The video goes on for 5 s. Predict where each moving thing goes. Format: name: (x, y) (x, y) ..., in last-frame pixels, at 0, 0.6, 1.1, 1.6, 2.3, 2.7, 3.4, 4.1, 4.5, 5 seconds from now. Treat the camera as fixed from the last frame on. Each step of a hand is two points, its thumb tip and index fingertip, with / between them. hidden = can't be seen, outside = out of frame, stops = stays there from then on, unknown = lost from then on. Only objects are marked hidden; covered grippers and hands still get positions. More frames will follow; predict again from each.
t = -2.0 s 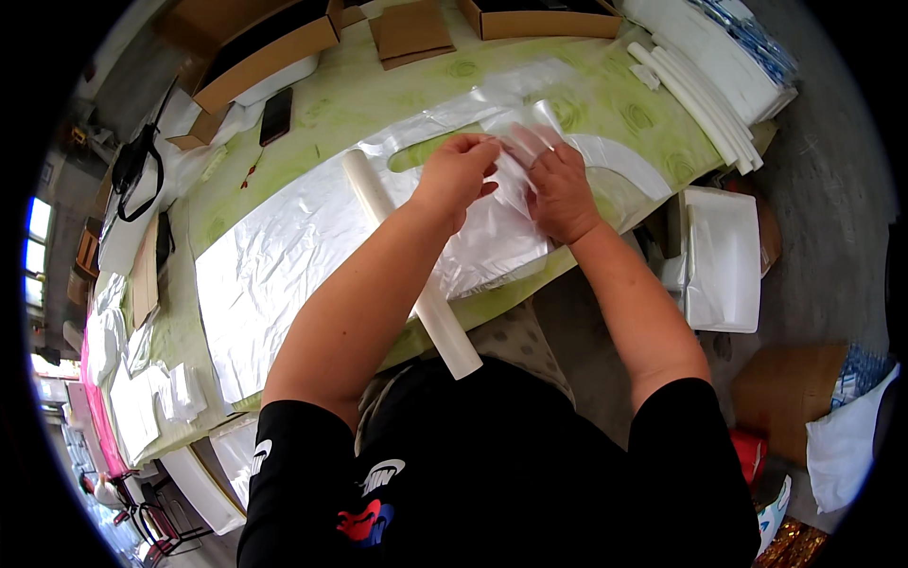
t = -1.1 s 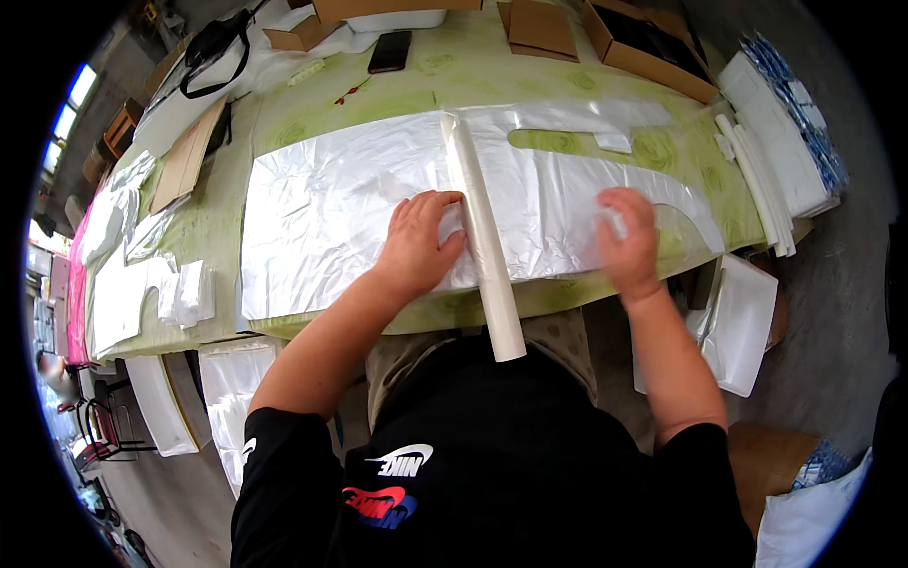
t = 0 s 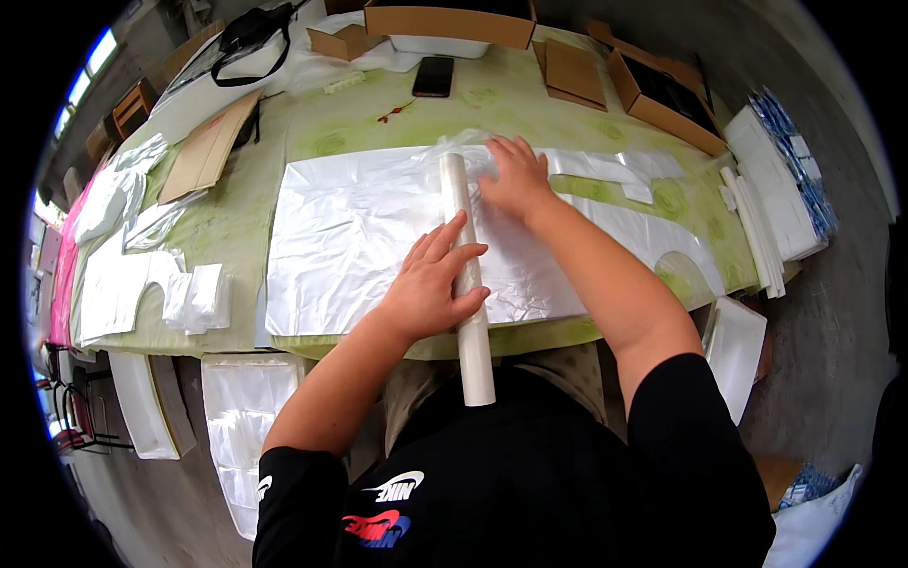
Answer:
white foam tube: (470, 277) (434, 271) (347, 274) (261, 250) (460, 263) (487, 276) (505, 280) (601, 409) (557, 291) (566, 183)
thin white plastic apron: (465, 227) (428, 239) (352, 241) (265, 229) (451, 218) (489, 243) (498, 257) (488, 260) (504, 281) (508, 272)
left hand: (479, 293)/(479, 249) (426, 263)/(438, 243) (378, 293)/(370, 267) (288, 278)/(260, 233) (455, 228)/(430, 191) (529, 255)/(522, 245) (448, 172)/(438, 174) (481, 167)/(471, 140) (481, 354)/(516, 296) (486, 332)/(520, 301)
right hand: (477, 182)/(484, 149) (401, 316)/(388, 298) (479, 354)/(475, 345) (488, 372)/(482, 367) (489, 353)/(503, 273) (530, 362)/(519, 299) (566, 373)/(556, 307) (643, 475)/(635, 446) (626, 361)/(631, 325) (595, 232)/(600, 198)

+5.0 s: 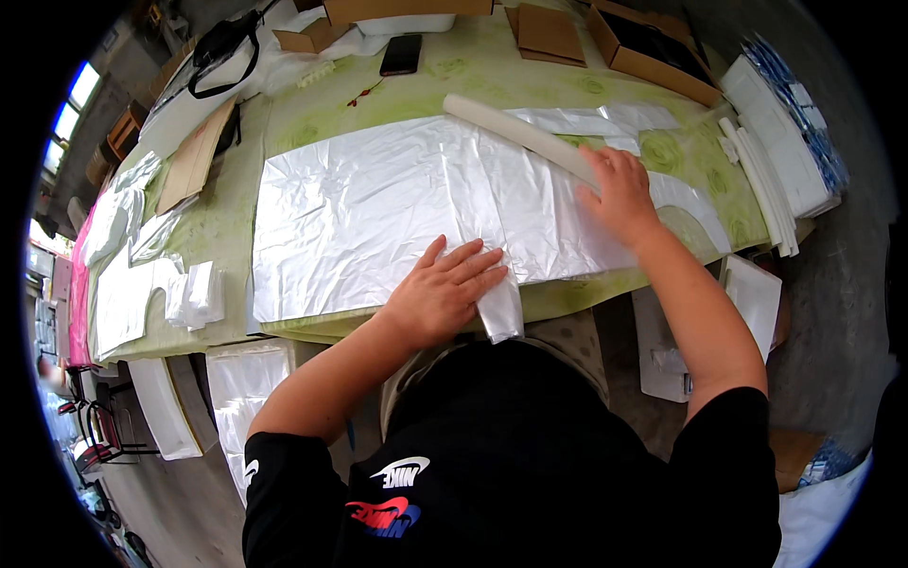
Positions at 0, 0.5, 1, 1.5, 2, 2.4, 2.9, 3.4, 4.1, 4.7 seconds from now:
thin white plastic apron: (487, 239) (481, 244) (483, 219) (508, 226) (540, 248) (549, 235) (560, 228) (544, 228) (462, 317) (198, 275)
left hand: (468, 302)/(501, 268) (477, 278)/(452, 207) (473, 256)/(447, 187) (500, 284)/(512, 226) (505, 296)/(547, 252) (521, 245)/(534, 216) (547, 258)/(556, 209) (519, 344)/(520, 323) (440, 312)/(434, 297) (189, 289)/(191, 274)
right hand: (580, 191)/(582, 155) (499, 267)/(499, 251) (502, 225)/(509, 223) (515, 260)/(519, 241) (545, 307)/(548, 284) (564, 263)/(571, 258) (567, 241)/(581, 209) (559, 247)/(562, 214) (482, 292)/(486, 278) (463, 298)/(457, 285)

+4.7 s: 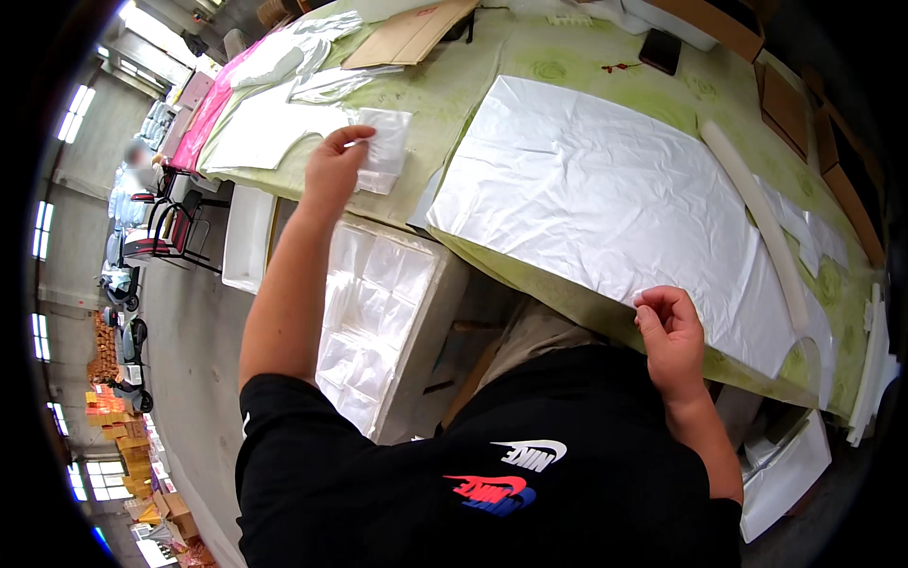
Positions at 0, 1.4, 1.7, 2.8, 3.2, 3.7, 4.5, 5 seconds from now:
white foam tube: (769, 227) (756, 217) (758, 251) (707, 272) stops
thin white plastic apron: (383, 139) (408, 152) stops
thin white plastic apron: (624, 199) (624, 199) (624, 199) (632, 227) (665, 273) (672, 289) (698, 301) (638, 214)
left hand: (363, 147)/(372, 134) (492, 189)/(497, 165) (682, 282)/(707, 257) (752, 350)/(753, 326) (761, 315)/(756, 307) (762, 331)/(757, 324) (811, 300)/(802, 294) (645, 135)/(645, 125)
right hand: (640, 311)/(643, 297) (777, 316)/(789, 288) (748, 352)/(770, 310) (716, 398)/(726, 379) (754, 384)/(767, 374) (747, 384)/(752, 378) (789, 309)/(809, 280) (804, 308)/(819, 293)

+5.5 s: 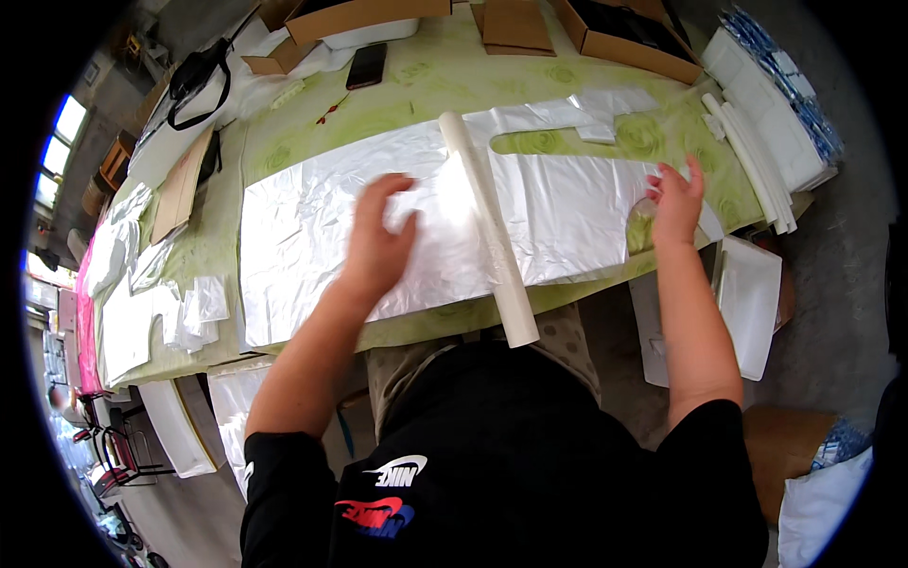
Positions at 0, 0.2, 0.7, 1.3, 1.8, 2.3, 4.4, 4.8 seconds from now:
white foam tube: (487, 226) (487, 226) (474, 228) (418, 239) (412, 241) (396, 241) (363, 254) (400, 240)
thin white plastic apron: (468, 213) (478, 213) (467, 213) (424, 204) (401, 202) (386, 204) (351, 221) (378, 197)
left hand: (412, 217)/(407, 184) (468, 253)/(461, 201) (475, 240)/(487, 217) (433, 272)/(431, 231) (432, 274)/(417, 215) (389, 280)/(380, 226) (326, 208)/(353, 193) (401, 202)/(359, 174)
right hand: (659, 168)/(676, 154) (540, 251)/(536, 216) (510, 247)/(501, 225) (551, 106)/(569, 96) (514, 190)/(516, 150) (400, 284)/(379, 261) (405, 366)/(396, 277) (434, 344)/(435, 246)

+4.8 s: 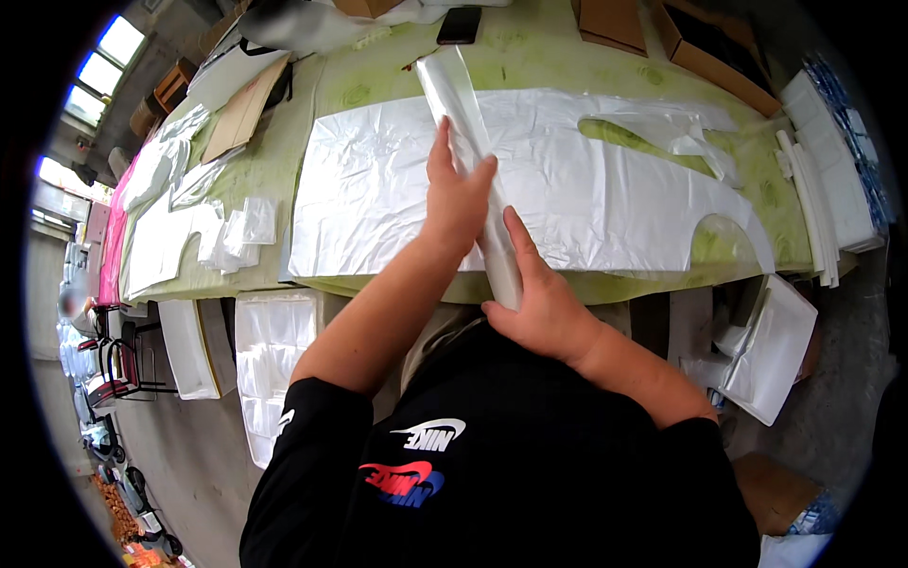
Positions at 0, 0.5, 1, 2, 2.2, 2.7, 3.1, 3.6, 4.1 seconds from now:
white foam tube: (478, 196) (492, 217) (502, 217) (627, 298) (542, 234) (552, 130) (566, 141) stops
thin white plastic apron: (464, 149) (481, 200) (490, 201) (491, 216) (496, 234) (494, 232) (496, 234) (506, 249) (505, 252)
left hand: (485, 159)/(445, 124) (475, 134)/(466, 131) (429, 124)/(425, 129) (479, 220)/(485, 161) (478, 293)/(509, 237) (487, 279)/(524, 240) (497, 283)/(516, 215) (502, 291)/(516, 216) (497, 281)/(516, 211)
right hand: (491, 306)/(514, 209) (533, 324)/(524, 243) (564, 338)/(547, 262) (661, 411)/(672, 367) (633, 315)/(642, 270) (599, 212)/(600, 164) (531, 282)/(510, 245) (541, 273)/(527, 241) (538, 268)/(514, 255)

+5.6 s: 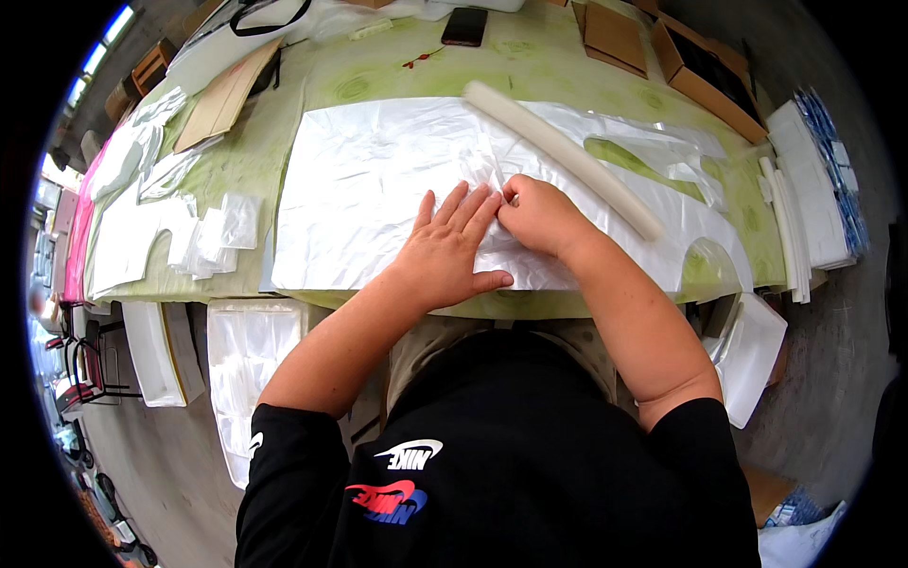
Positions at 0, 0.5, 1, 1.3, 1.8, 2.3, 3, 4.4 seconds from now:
thin white plastic apron: (494, 210) (516, 273) (515, 247) (517, 225) (521, 235) (490, 295) (225, 302) (265, 382)
left hand: (504, 278)/(498, 200) (473, 320)/(522, 279) (492, 260)/(490, 254) (500, 237)/(482, 242) (523, 263)/(520, 211) (476, 303)/(486, 296) (209, 313)/(201, 295) (272, 387)/(253, 364)
right hand: (502, 211)/(508, 203) (541, 287)/(539, 262) (544, 262)/(543, 255) (541, 245)/(551, 251) (542, 244)/(538, 210) (510, 300)/(505, 265) (484, 327)/(469, 313) (485, 325)/(470, 319)

